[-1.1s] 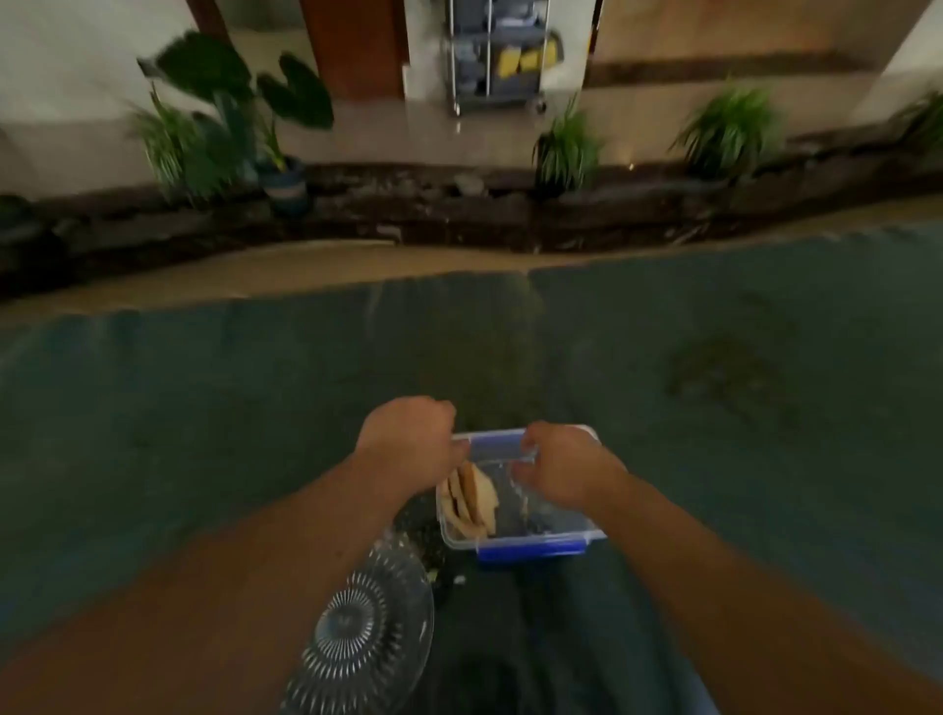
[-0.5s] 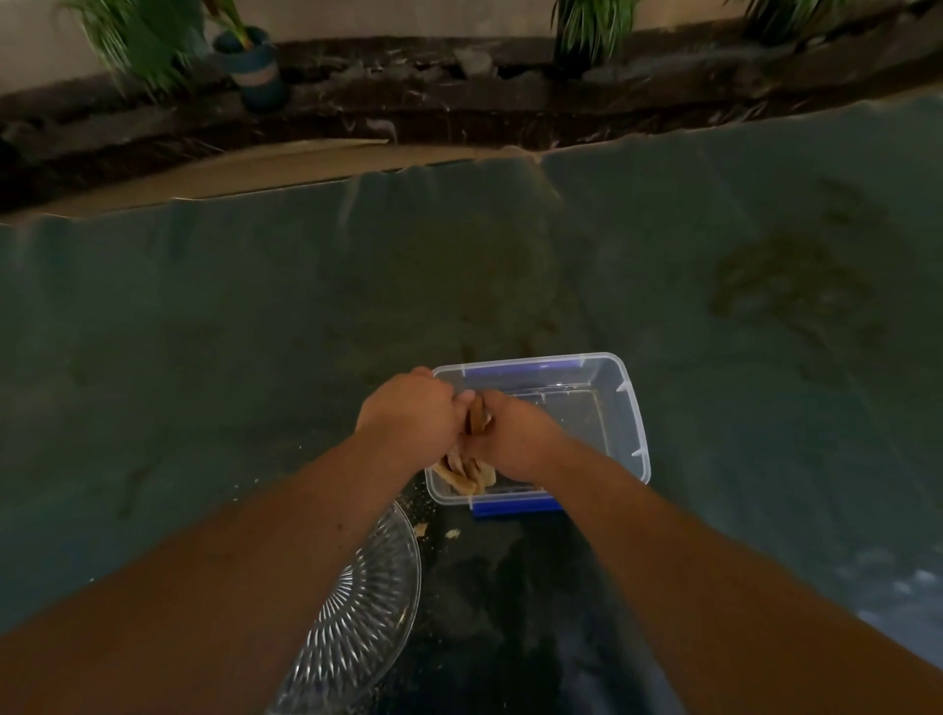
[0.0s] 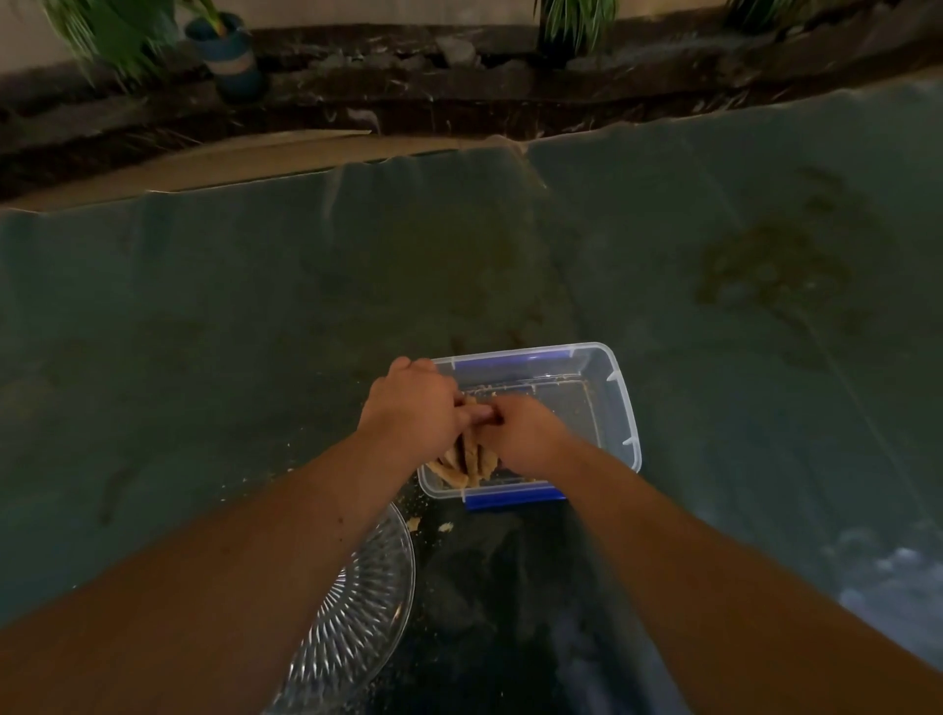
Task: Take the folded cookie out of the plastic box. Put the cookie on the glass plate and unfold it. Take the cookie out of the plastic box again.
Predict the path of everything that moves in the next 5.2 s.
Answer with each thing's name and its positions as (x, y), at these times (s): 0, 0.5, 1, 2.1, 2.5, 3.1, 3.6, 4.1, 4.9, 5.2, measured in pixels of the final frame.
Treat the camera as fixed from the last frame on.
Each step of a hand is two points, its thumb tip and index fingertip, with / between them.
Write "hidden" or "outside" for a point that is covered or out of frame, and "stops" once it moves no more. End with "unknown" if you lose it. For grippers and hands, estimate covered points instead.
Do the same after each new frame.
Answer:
flat tan cookie slice: (470, 450) (466, 450) (384, 387) (264, 545) (285, 521) (258, 530) (235, 538) stops
flat tan cookie slice: (488, 454) (488, 450) (446, 389) (350, 509) (347, 519) (365, 510) stops
flat tan cookie slice: (445, 472) (445, 472) (445, 472) (445, 472) (445, 472) (437, 450) (451, 472) (399, 441) (251, 597) (272, 591)
flat tan cookie slice: (454, 458) (454, 458) (454, 458) (454, 458) (454, 458) (454, 441) (485, 441) (456, 441) (340, 578) (328, 576)
left hand: (489, 400)/(453, 408) (474, 393)/(437, 401) (397, 347)/(378, 356) (273, 598)/(282, 538) (296, 533)/(288, 510) (440, 433)/(427, 394) (441, 438)/(438, 420) (393, 416)/(394, 373) (216, 585)/(253, 532) (273, 585)/(253, 518)
right hand: (472, 419)/(476, 440) (475, 425)/(478, 444) (436, 368)/(436, 386) (349, 568)/(319, 527) (321, 510)/(320, 488) (439, 417)/(451, 415) (502, 422)/(499, 406) (483, 416)/(475, 377) (371, 570)/(380, 514) (327, 576)/(343, 520)

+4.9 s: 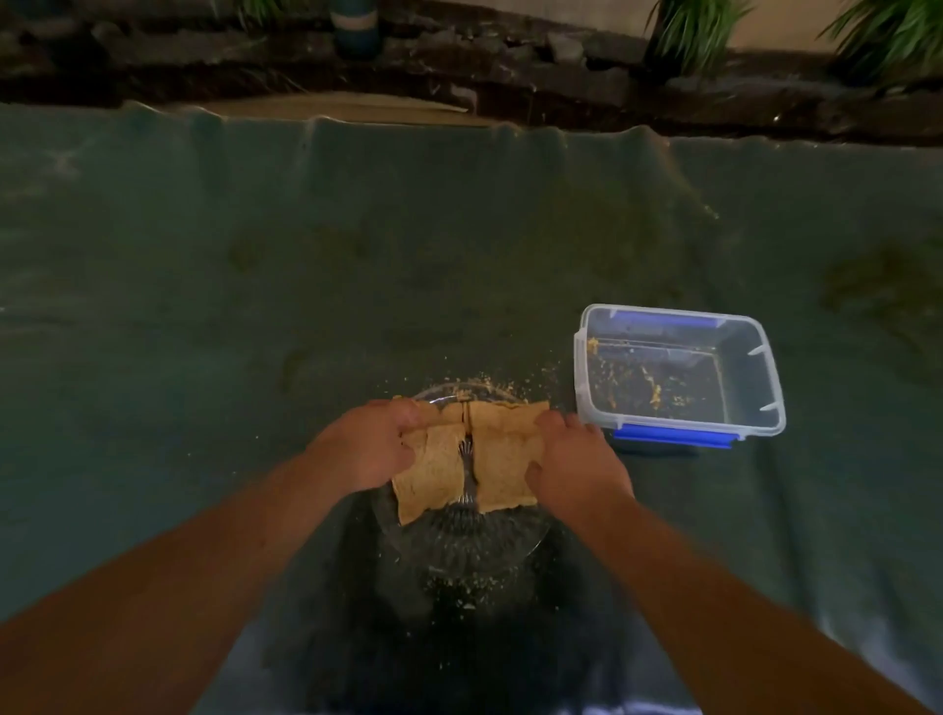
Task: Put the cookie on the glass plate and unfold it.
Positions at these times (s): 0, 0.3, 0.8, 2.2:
flat tan cookie slice: (430, 469) (437, 472) (432, 514) (439, 510)
flat tan cookie slice: (508, 469) (494, 467) (500, 517) (493, 503)
left hand: (407, 451)/(435, 416) (443, 465)/(424, 408) (433, 494)/(428, 469) (444, 534)/(449, 464)
right hand: (536, 467)/(542, 425) (492, 467)/(501, 426) (502, 491)/(503, 475) (486, 527)/(479, 450)

